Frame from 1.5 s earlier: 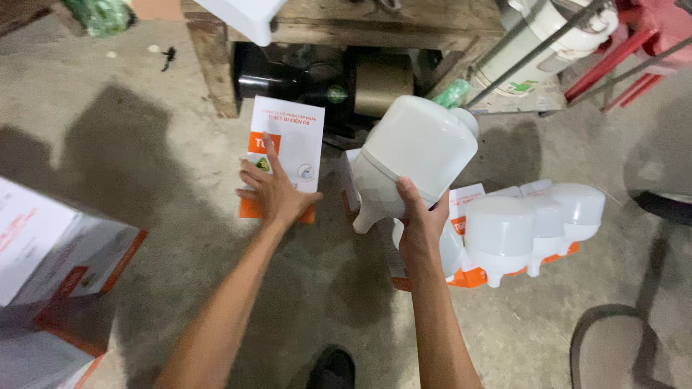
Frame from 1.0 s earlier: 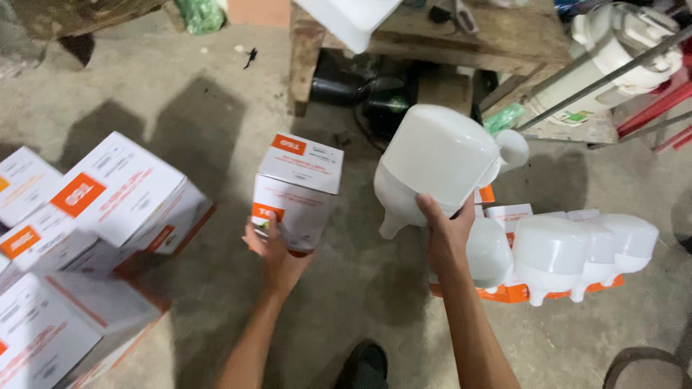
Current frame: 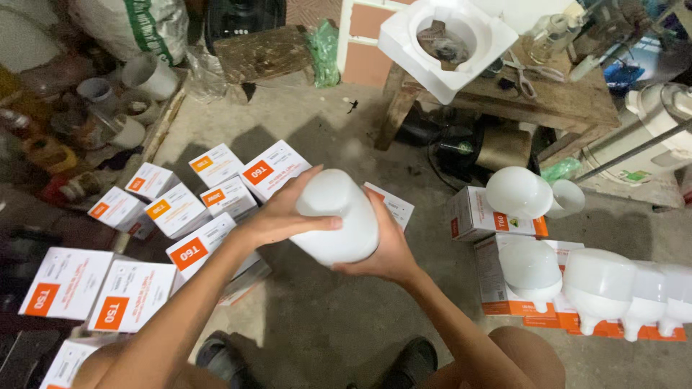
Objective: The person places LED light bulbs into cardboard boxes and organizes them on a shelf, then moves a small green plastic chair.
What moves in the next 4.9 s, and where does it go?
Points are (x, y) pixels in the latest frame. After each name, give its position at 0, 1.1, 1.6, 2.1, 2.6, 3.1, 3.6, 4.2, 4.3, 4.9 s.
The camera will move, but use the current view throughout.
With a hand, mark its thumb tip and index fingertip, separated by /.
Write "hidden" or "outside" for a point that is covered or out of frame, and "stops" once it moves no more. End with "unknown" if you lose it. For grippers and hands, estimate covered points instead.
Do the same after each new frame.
white and orange T60 bulb box: (391, 209) (370, 223) (371, 224) (372, 223) (372, 219) (371, 220) (373, 222) (376, 221) (378, 219) (380, 214)
large white LED bulb: (335, 218) (335, 275) (340, 278) (340, 278) (339, 278) (341, 276) (343, 277) (350, 277) (350, 277) (354, 283)
left hand: (339, 228)/(320, 167) (346, 302)/(350, 238) (349, 306)/(355, 244) (347, 309)/(353, 246) (348, 309)/(355, 243) (347, 308)/(359, 246) (349, 311)/(358, 247) (362, 307)/(362, 243) (361, 307)/(362, 244) (362, 317)/(367, 252)
right hand: (334, 268)/(359, 188) (379, 253)/(379, 219) (372, 263)/(382, 221) (363, 259)/(378, 211) (365, 254)/(373, 217) (371, 253)/(380, 218) (367, 261)/(376, 213) (402, 216)/(412, 203) (410, 200)/(426, 202) (376, 243)/(399, 194)

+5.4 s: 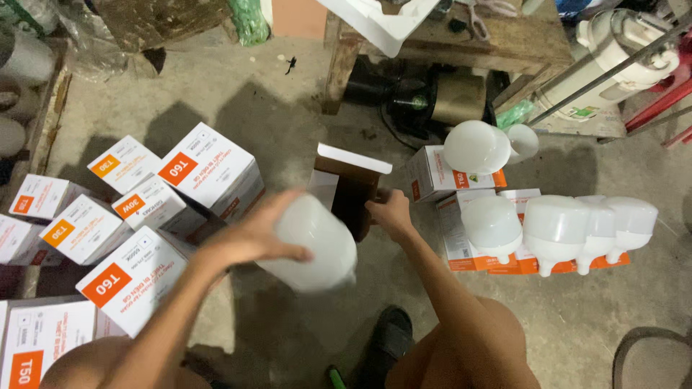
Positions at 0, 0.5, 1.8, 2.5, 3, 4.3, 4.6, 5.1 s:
white and orange T60 bulb box: (346, 194) (325, 197) (314, 193) (313, 199) (332, 201) stops
large white LED bulb: (308, 243) (294, 197) (289, 190) (325, 194) hidden hidden hidden hidden
left hand: (307, 260)/(303, 193) (311, 222)/(265, 153) (318, 208)/(265, 153) (349, 213)/(314, 162) (354, 201)/(337, 170) (334, 228)/(339, 199) (330, 230)/(341, 204) (326, 229)/(339, 210)
right hand: (368, 203)/(371, 193) (336, 203)/(335, 199) (333, 205)/(334, 207) (352, 202)/(359, 200) (362, 204)/(368, 191) (345, 229)/(350, 211) (354, 234)/(360, 215) (358, 224)/(362, 220)

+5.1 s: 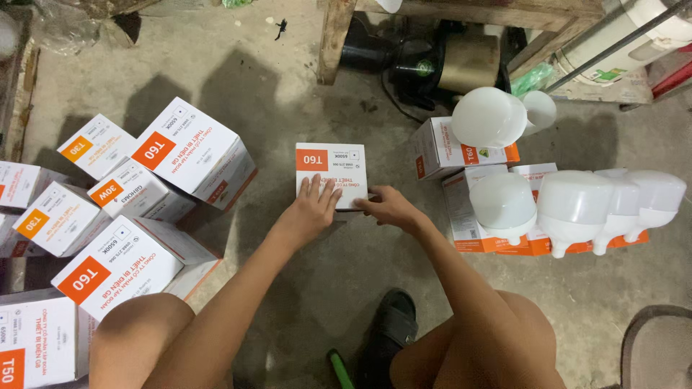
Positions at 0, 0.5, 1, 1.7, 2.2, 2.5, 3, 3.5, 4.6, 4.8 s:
white and orange T60 bulb box: (331, 177) (330, 180) (303, 183) (243, 193) (229, 196) stops
white and orange T50 bulb box: (474, 216) (474, 216) (474, 216) (474, 216) (474, 216) (474, 216) (474, 216) (474, 216) (475, 190) (475, 191)
white LED bulb: (503, 205) (503, 205) (503, 205) (503, 205) (503, 205) (503, 205) (500, 195) (492, 203) (582, 237) (577, 236)
left hand: (323, 208)/(336, 188) (351, 225)/(349, 167) (315, 223)/(313, 149) (291, 227)/(285, 170) (365, 218)/(386, 153) (426, 223)/(445, 161) (488, 206)/(455, 180) (502, 208)/(471, 171) (497, 206)/(460, 171) (506, 204)/(469, 165)
right hand: (357, 204)/(362, 199) (357, 205)/(364, 197) (327, 192)/(341, 185) (282, 213)/(287, 183) (373, 214)/(390, 159) (425, 214)/(438, 177) (520, 201)/(537, 180) (502, 236)/(538, 197) (567, 241)/(636, 226) (563, 241)/(630, 225)

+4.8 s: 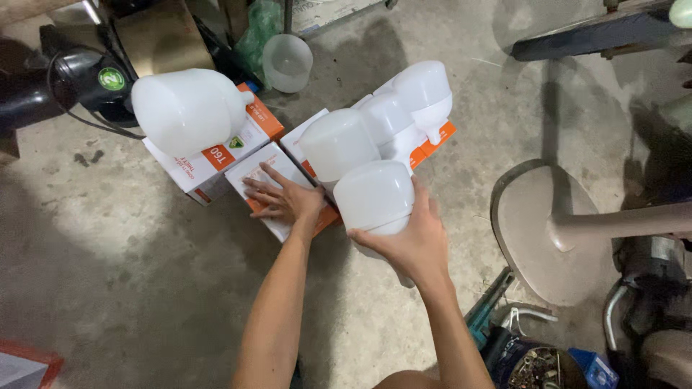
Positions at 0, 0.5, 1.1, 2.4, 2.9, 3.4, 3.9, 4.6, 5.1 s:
white and orange T50 bulb box: (280, 192) (278, 211) (199, 256) (147, 347) (169, 303) (164, 304) (165, 300) (182, 310) (184, 303)
white LED bulb: (377, 210) (377, 209) (265, 240) outside outside outside outside outside outside
left hand: (325, 184)/(258, 166) (314, 204)/(233, 182) (228, 313)/(145, 286) outside outside/(141, 366) outside/(149, 354) outside/(145, 356) outside/(163, 353) outside/(166, 353)
right hand: (352, 237)/(415, 173) (356, 233)/(415, 176) (252, 296)/(297, 188) (163, 388)/(141, 289) (214, 350)/(190, 270) (191, 365)/(185, 288) (193, 348)/(160, 281) (197, 348)/(189, 277) (199, 352)/(185, 267)

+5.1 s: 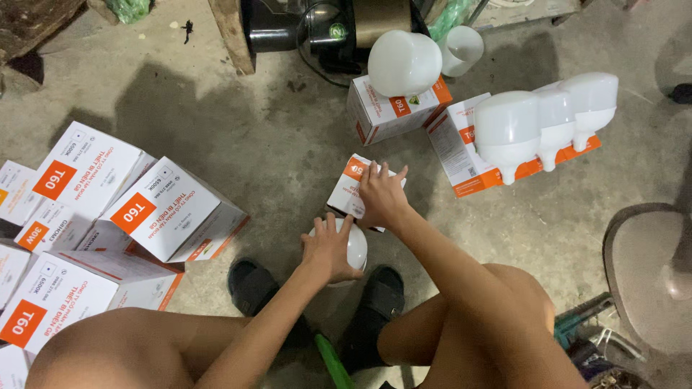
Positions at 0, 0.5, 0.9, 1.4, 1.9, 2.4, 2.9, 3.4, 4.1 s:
white and orange T50 bulb box: (362, 191) (365, 182) (366, 183) (364, 190) (363, 188) (363, 185) (375, 194) (376, 193) (381, 191)
left hand: (357, 278)/(348, 216) (367, 277)/(357, 211) (367, 278)/(358, 212) (355, 279)/(352, 215) (350, 274)/(354, 212) (358, 275)/(356, 212) (362, 283)/(367, 222) stops
right hand: (363, 226)/(372, 166) (378, 213)/(383, 172) (374, 212)/(387, 179) (379, 204)/(396, 210) (386, 192)/(390, 204) (385, 195)/(394, 196) (377, 229)/(378, 176) (376, 230)/(382, 166) (404, 159)/(420, 154)

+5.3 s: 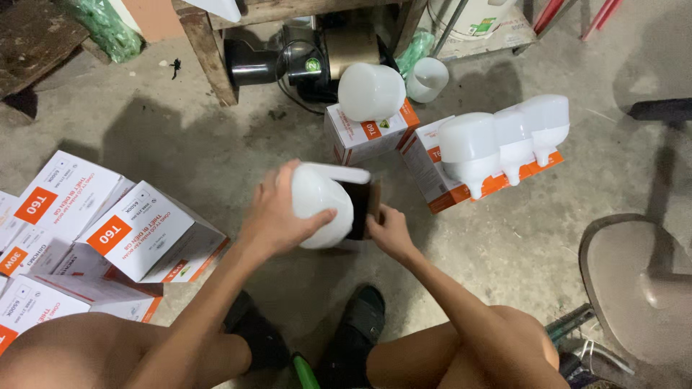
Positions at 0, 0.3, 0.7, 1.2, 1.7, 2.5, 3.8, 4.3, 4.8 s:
white and orange T50 bulb box: (351, 207) (333, 202) (332, 196) (319, 204) (324, 203) (336, 206) stops
white LED bulb: (314, 205) (308, 198) (284, 187) (322, 204) (334, 208) hidden hidden hidden hidden
left hand: (331, 220)/(292, 164) (333, 208)/(291, 154) (316, 197)/(278, 143) (342, 231)/(328, 182) (351, 233)/(340, 187) (321, 205)/(295, 178) (343, 238)/(347, 216) (335, 235)/(347, 211) (331, 237)/(343, 215)
right hand: (369, 214)/(369, 216) (345, 212)/(348, 209) (356, 205)/(361, 217) (353, 206)/(355, 220) (359, 206)/(359, 212) (341, 236)/(351, 197) (359, 229)/(378, 195) (361, 238)/(357, 206) (363, 232)/(353, 207)

